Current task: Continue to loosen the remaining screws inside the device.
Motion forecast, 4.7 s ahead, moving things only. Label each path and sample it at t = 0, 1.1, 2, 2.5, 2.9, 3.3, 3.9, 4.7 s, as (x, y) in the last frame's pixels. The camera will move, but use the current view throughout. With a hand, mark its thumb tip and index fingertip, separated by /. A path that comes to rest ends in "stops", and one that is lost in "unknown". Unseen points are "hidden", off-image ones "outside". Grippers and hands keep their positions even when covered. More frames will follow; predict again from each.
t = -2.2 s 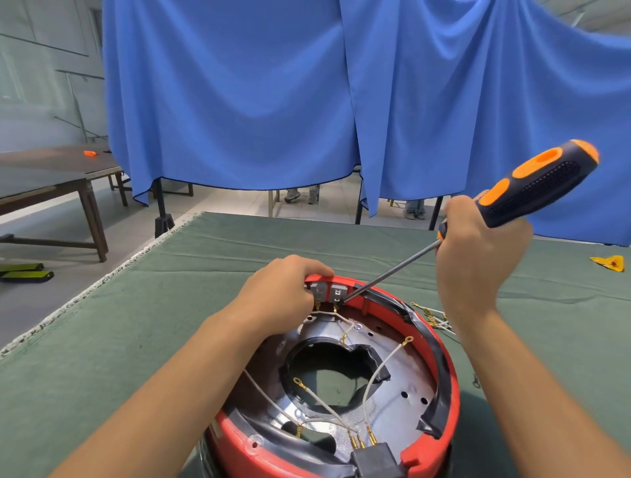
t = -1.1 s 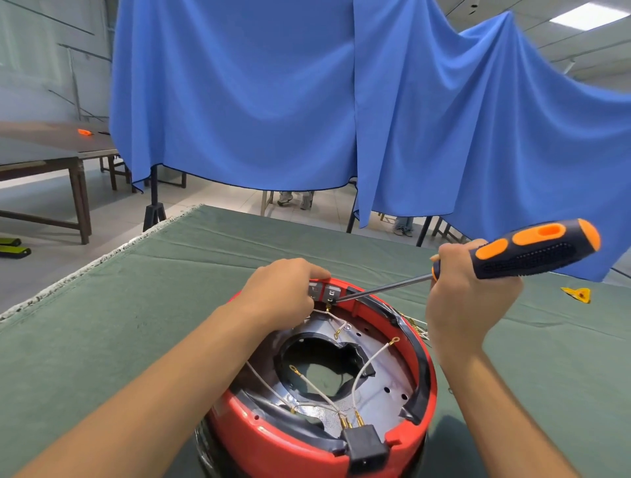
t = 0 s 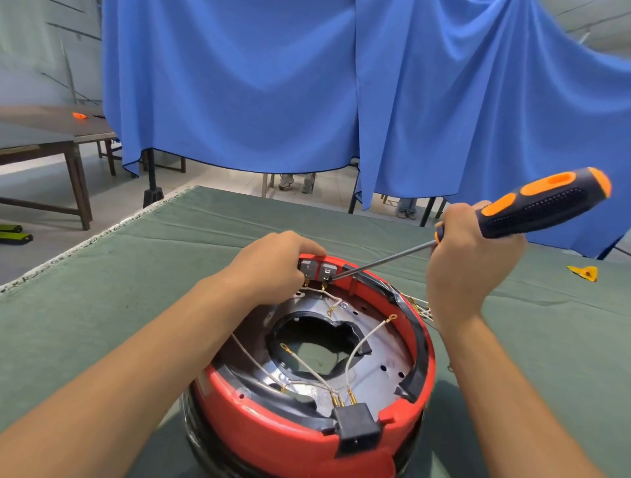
orange and black screwdriver: (489, 219) (482, 198) (467, 203) (456, 174) (485, 206) (477, 193) (476, 184) (481, 223)
left hand: (286, 267)/(328, 245) (288, 266)/(331, 246) (287, 267)/(331, 248) (288, 266)/(328, 247) (284, 268)/(328, 249) (289, 267)/(330, 246) (287, 267)/(329, 246) (285, 261)/(314, 242)
right hand: (450, 214)/(459, 240) (451, 198)/(458, 219) (431, 199)/(457, 221) (431, 179)/(442, 192) (452, 201)/(453, 226) (446, 195)/(458, 207) (445, 189)/(461, 203) (446, 212)/(444, 231)

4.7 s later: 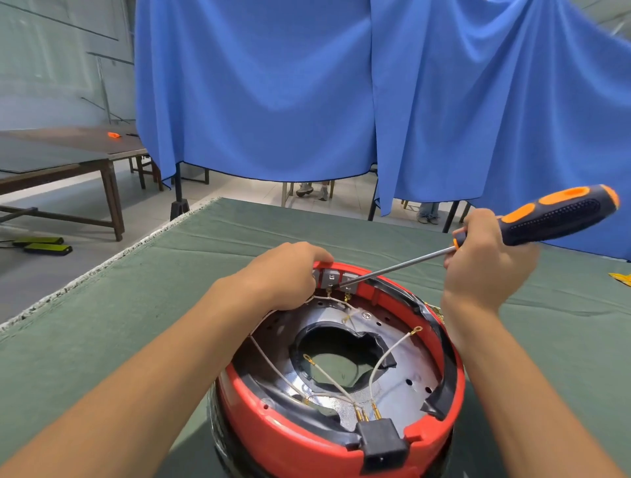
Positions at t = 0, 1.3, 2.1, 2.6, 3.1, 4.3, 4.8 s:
orange and black screwdriver: (509, 230) (479, 199) (490, 194) (482, 185) (476, 191) (479, 186) (479, 182)
red and black electric cooker body: (338, 375) (341, 376) (339, 379) (337, 381) (338, 383) (344, 386) (339, 385)
left hand: (305, 270)/(334, 251) (304, 274)/(334, 253) (314, 277)/(342, 259) (317, 278)/(342, 261) (312, 279)/(345, 262) stops
right hand: (470, 219)/(469, 239) (447, 200)/(458, 216) (457, 195)/(477, 213) (448, 187)/(475, 211) (444, 193)/(466, 213) (446, 191)/(456, 203) (439, 178)/(459, 209)

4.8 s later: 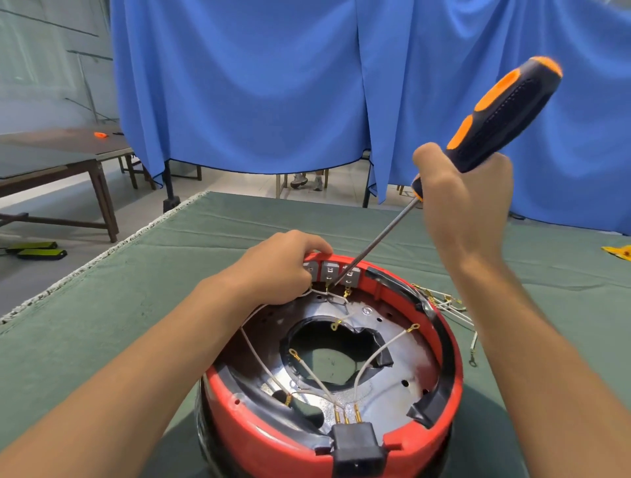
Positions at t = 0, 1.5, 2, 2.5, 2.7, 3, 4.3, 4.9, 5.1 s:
orange and black screwdriver: (461, 155) (500, 197) (472, 150) (482, 155) (485, 161) (486, 165) (495, 171) (501, 173) (498, 179)
right hand: (421, 154)/(442, 184) (449, 196)/(487, 223) (431, 164)/(438, 178) (442, 165)/(457, 184) (441, 168)/(464, 187) (443, 172)/(460, 187) (445, 174)/(476, 202) (450, 177)/(489, 202) (451, 179)/(491, 204)

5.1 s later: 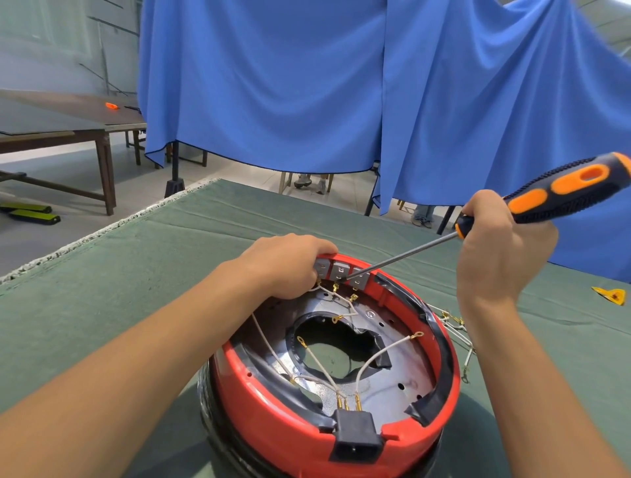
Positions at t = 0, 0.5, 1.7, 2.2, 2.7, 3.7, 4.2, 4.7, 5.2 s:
orange and black screwdriver: (517, 208) (511, 204) (531, 185) (518, 211) (529, 220) (507, 205) (508, 199) (500, 180) (501, 186)
left hand: (315, 261)/(344, 243) (315, 260)/(343, 242) (304, 261)/(308, 245) (310, 268)/(338, 255) (319, 262)/(337, 249) (327, 270)/(340, 245) (320, 274)/(352, 247) (324, 270)/(352, 247) (324, 271)/(354, 247)
right hand: (470, 202)/(507, 230) (466, 204)/(491, 228) (484, 183)/(526, 206) (474, 203)/(475, 229) (484, 211)/(504, 243) (470, 206)/(479, 221) (464, 185)/(495, 228) (457, 196)/(481, 203) (461, 200)/(469, 207)

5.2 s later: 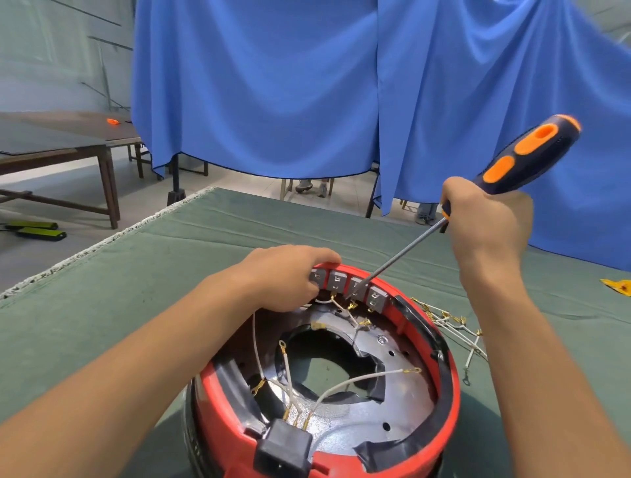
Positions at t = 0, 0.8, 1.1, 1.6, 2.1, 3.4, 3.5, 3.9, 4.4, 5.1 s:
orange and black screwdriver: (490, 181) (509, 197) (514, 209) (506, 207) (511, 206) (524, 230) (521, 227) (508, 198) (509, 205) (518, 197)
right hand: (451, 197)/(460, 205) (463, 201)/(486, 223) (467, 209)/(490, 232) (462, 211)/(480, 226) (464, 208)/(490, 230) (470, 225)/(499, 252) (473, 222)/(498, 250) (464, 206)/(482, 229) (464, 208)/(486, 232) (467, 203)/(474, 226)

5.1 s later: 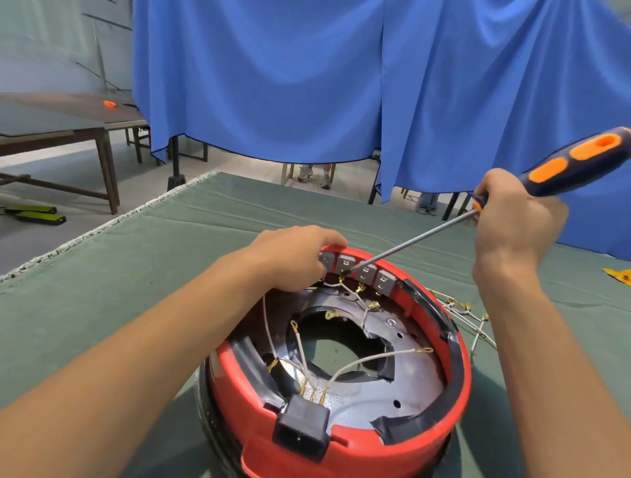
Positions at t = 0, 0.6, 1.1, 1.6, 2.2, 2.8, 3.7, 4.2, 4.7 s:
orange and black screwdriver: (535, 180) (545, 250) (571, 260) (544, 254) (524, 255) (497, 148) (490, 235) hidden hidden
right hand: (482, 187)/(488, 210) (492, 232)/(513, 267) (514, 237)/(514, 266) (503, 218)/(494, 260) (478, 219)/(475, 248) (449, 157)/(455, 179) (442, 206)/(443, 228) unknown

